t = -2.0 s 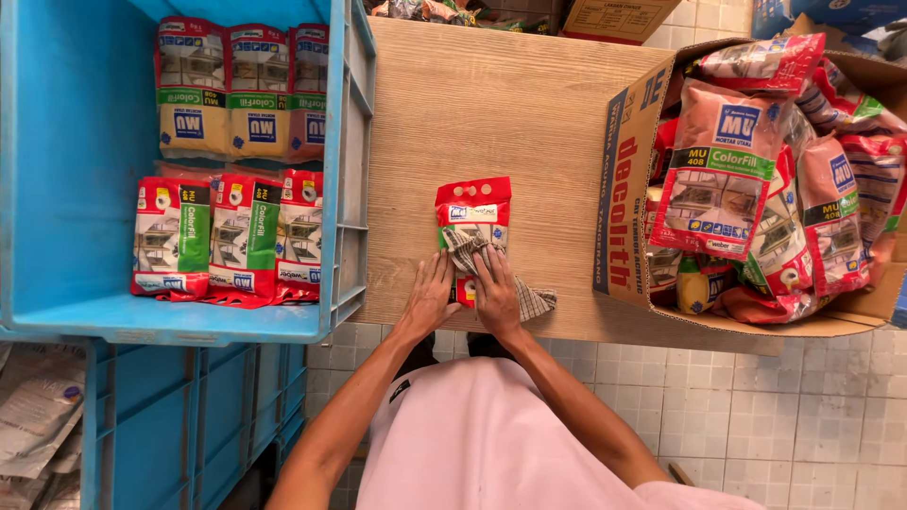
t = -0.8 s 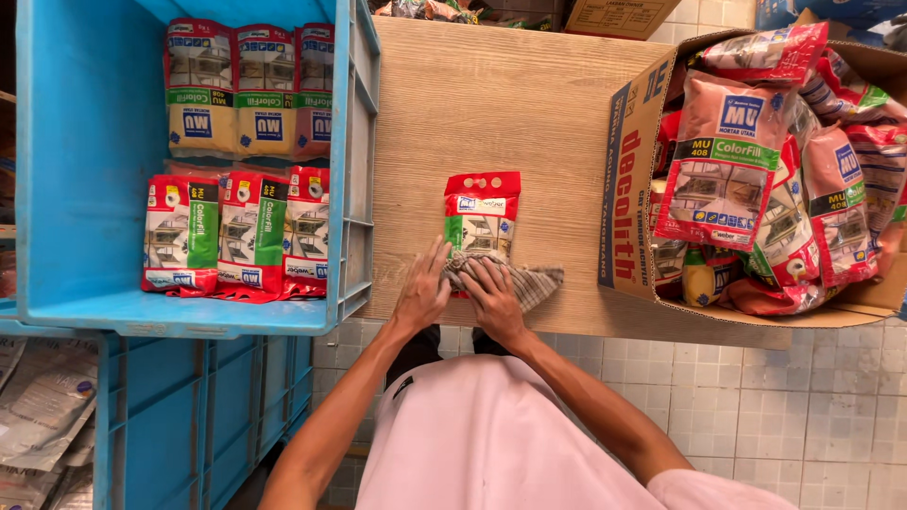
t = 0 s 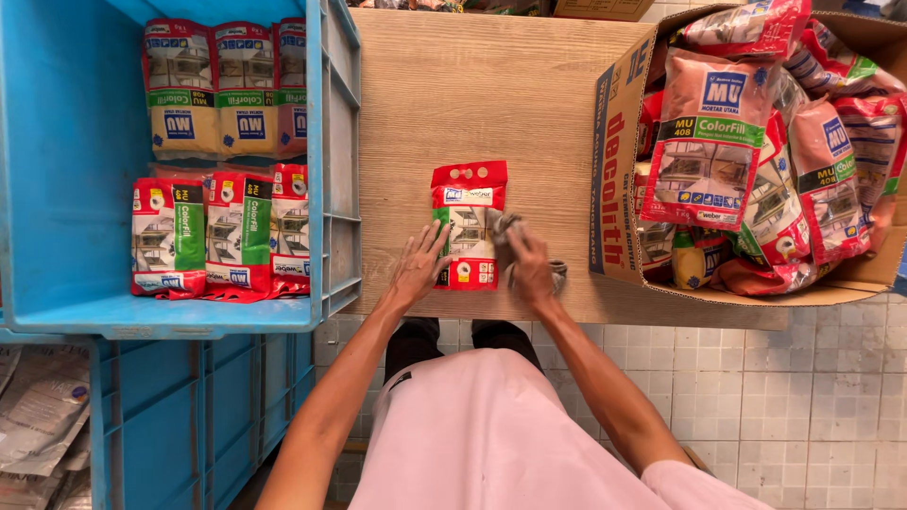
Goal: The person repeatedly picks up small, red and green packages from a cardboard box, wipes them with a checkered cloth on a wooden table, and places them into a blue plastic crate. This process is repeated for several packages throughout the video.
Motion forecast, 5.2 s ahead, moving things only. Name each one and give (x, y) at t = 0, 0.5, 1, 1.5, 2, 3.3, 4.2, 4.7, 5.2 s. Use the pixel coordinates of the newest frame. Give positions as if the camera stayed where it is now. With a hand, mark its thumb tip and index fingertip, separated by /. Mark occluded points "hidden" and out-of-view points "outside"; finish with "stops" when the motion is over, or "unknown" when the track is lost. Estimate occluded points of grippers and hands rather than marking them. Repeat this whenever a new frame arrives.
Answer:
red and green Weber grout packet: (468, 227) (467, 227) (469, 231) (492, 261) (393, 200) (181, 83) (175, 82) stops
checkered cloth: (522, 252) (545, 232) stops
left hand: (450, 259)/(449, 226) (424, 245)/(452, 208) (430, 260)/(460, 220) (474, 259)/(494, 243) (367, 196)/(391, 186) (164, 85)/(187, 83) (200, 165)/(175, 92) (209, 141)/(191, 96) (265, 188)/(248, 138)
right hand: (518, 249)/(508, 231) (492, 256)/(506, 249) (470, 254)/(479, 245) (504, 304)/(518, 256) (416, 273)/(430, 184) (148, 114)/(190, 87) (168, 98)/(177, 52) (254, 142)/(234, 94) (353, 179)/(355, 141)

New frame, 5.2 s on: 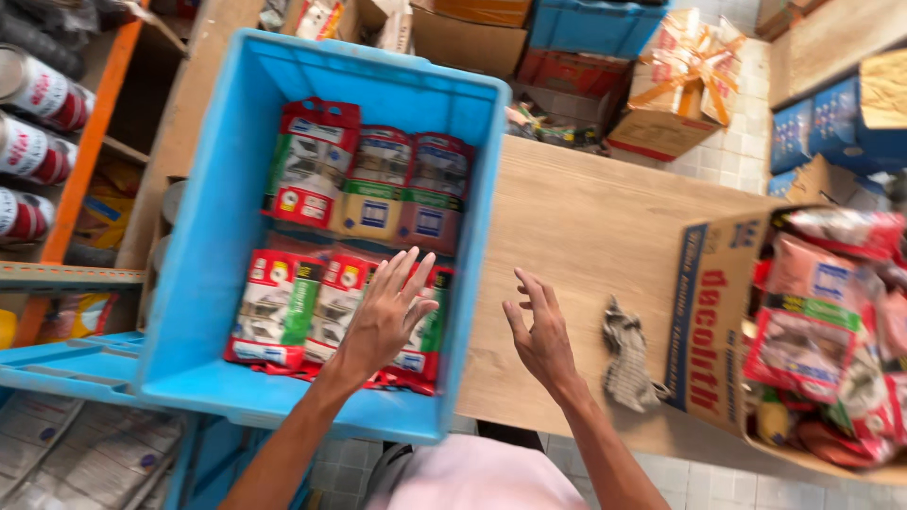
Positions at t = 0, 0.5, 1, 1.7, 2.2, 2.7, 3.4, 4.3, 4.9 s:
red and green Weber grout packet: (872, 380) (872, 380) (872, 380) (872, 380) (872, 380) (872, 380) (872, 380) (872, 380) (855, 370)
left hand: (438, 306)/(434, 258) (585, 384)/(597, 349) (572, 410)/(578, 378) (793, 407)/(837, 355) (768, 411)/(823, 330) (765, 396)/(822, 336) (805, 395)/(875, 374) (825, 399)/(862, 370) (824, 410)/(888, 402)
right hand: (508, 304)/(517, 270) (622, 390)/(633, 358) (660, 429)/(666, 398) (805, 403)/(790, 387) (815, 378)/(787, 379) (817, 388)/(797, 384) (855, 434)/(819, 422) (867, 441)/(822, 431) (863, 430)/(830, 424)

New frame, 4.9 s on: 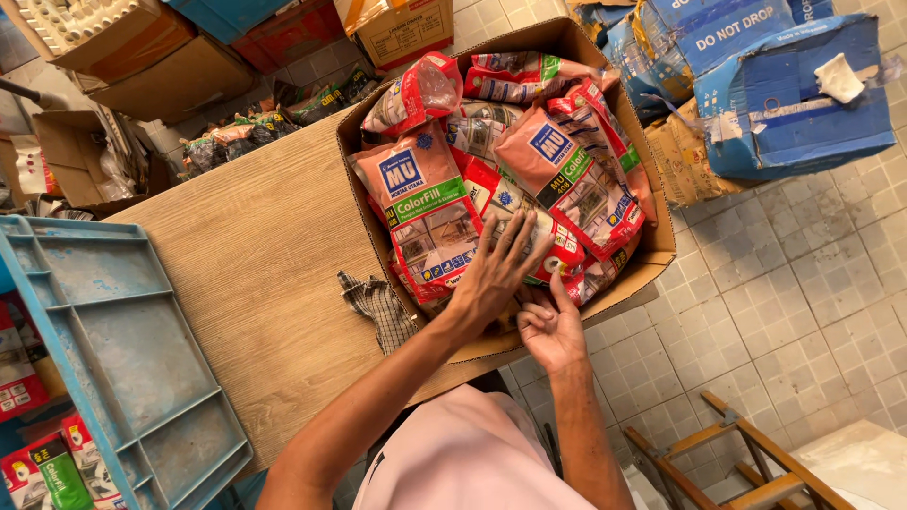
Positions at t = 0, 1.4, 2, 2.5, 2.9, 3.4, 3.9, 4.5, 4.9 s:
red and green Weber grout packet: (522, 222) (519, 253) (560, 319) (495, 425) (284, 396) (293, 360) (297, 355) (279, 351) (289, 350)
left hand: (519, 276)/(551, 239) (518, 278)/(548, 256) (552, 343)/(580, 353) (449, 502)/outside (294, 407)/(299, 403) (286, 380)/(274, 353) (282, 379)/(279, 352) (280, 362)/(276, 363) (287, 365)/(282, 362)
right hand: (558, 274)/(537, 283) (603, 247)/(557, 251) (614, 396)/(620, 339) (541, 492)/(554, 419) (275, 461)/(297, 408) (311, 388)/(334, 359) (291, 396)/(329, 356) (292, 396)/(322, 359) (304, 395)/(334, 369)

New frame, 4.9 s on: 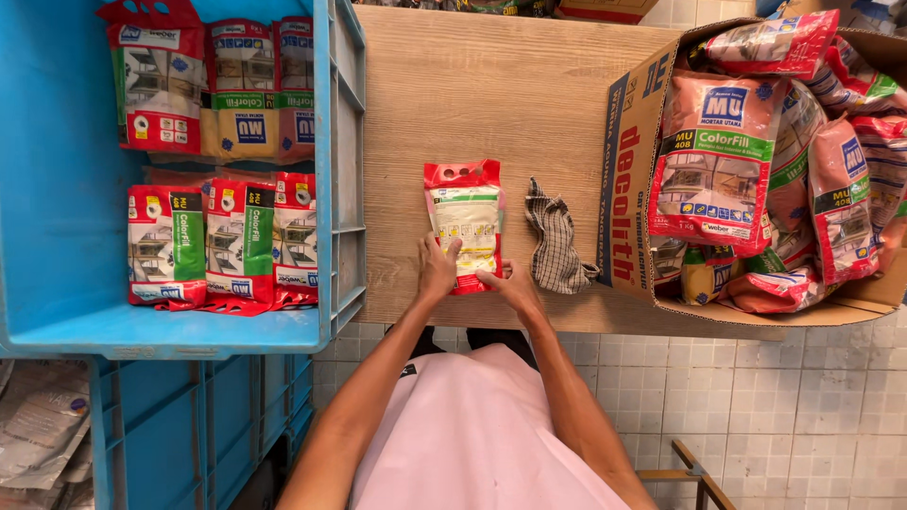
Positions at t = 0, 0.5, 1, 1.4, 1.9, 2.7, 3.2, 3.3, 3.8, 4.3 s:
left hand: (458, 239)/(439, 235) (478, 245)/(478, 216) (477, 245)/(479, 215) (474, 249)/(470, 224) (471, 247)/(480, 229) (472, 267)/(459, 236) (471, 293)/(467, 246) (462, 295)/(469, 246) (454, 280)/(478, 261) (479, 284)/(465, 242)
right hand: (472, 274)/(492, 265) (476, 256)/(479, 225) (474, 255)/(479, 225) (474, 274)/(472, 245) (472, 287)/(473, 247) (475, 275)/(480, 248) (470, 295)/(480, 253) (476, 309)/(479, 253) (475, 283)/(477, 258) (536, 254)/(549, 221)

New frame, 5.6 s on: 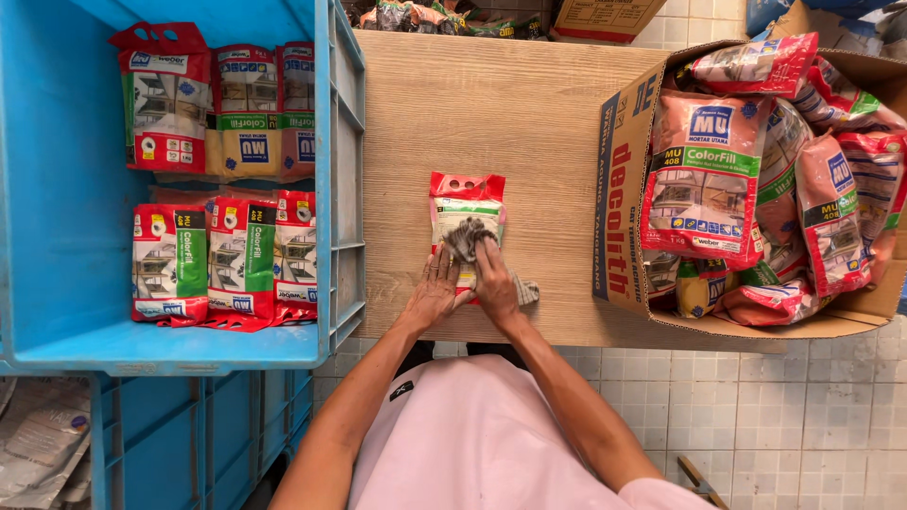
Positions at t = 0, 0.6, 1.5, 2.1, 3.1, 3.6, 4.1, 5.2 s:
checkered cloth: (489, 258) (484, 274) (463, 213) (484, 262) (482, 249) (466, 250) (467, 245) (498, 260)
left hand: (477, 295)/(461, 252) (477, 297)/(459, 257) (478, 294)/(460, 257) (477, 291)/(460, 249) (475, 303)/(458, 263) (486, 300)/(480, 293) (478, 308)/(477, 294) (447, 260)/(458, 228)
right hand: (477, 264)/(476, 243) (473, 280)/(473, 266) (428, 218)/(424, 205) (471, 274)/(470, 253) (465, 256)/(464, 233) (433, 257)/(436, 250) (435, 258)/(439, 259) (480, 257)/(479, 232)

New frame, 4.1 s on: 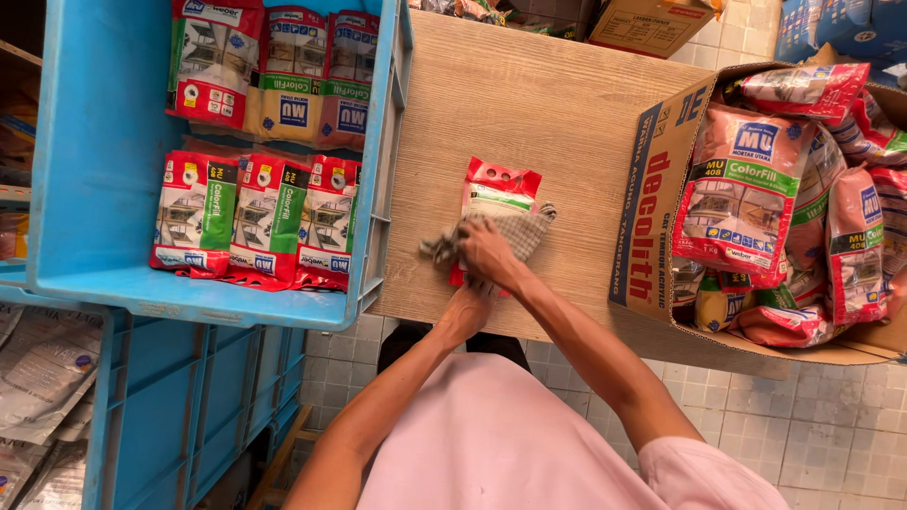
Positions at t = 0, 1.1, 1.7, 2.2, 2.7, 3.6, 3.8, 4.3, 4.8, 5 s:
checkered cloth: (493, 238) (525, 254) (515, 274) (508, 289) (518, 290) (526, 242) (532, 212) (510, 201) (541, 212) (532, 203)
left hand: (495, 301)/(495, 287) (472, 249)/(489, 219) (459, 267)/(487, 213) (453, 251)/(487, 213) (470, 263)/(487, 215) (475, 271)/(487, 215) (484, 276)/(492, 224) (494, 282)/(491, 237) (497, 285)/(495, 231) (494, 284)/(493, 230)
right hand: (460, 246)/(462, 249) (507, 250)/(510, 225) (500, 277)/(498, 257) (484, 293)/(470, 280) (525, 298)/(515, 282) (510, 241)/(509, 222) (509, 204)/(508, 189) (479, 187)/(484, 172) (524, 208)/(525, 188) (508, 194)/(513, 174)

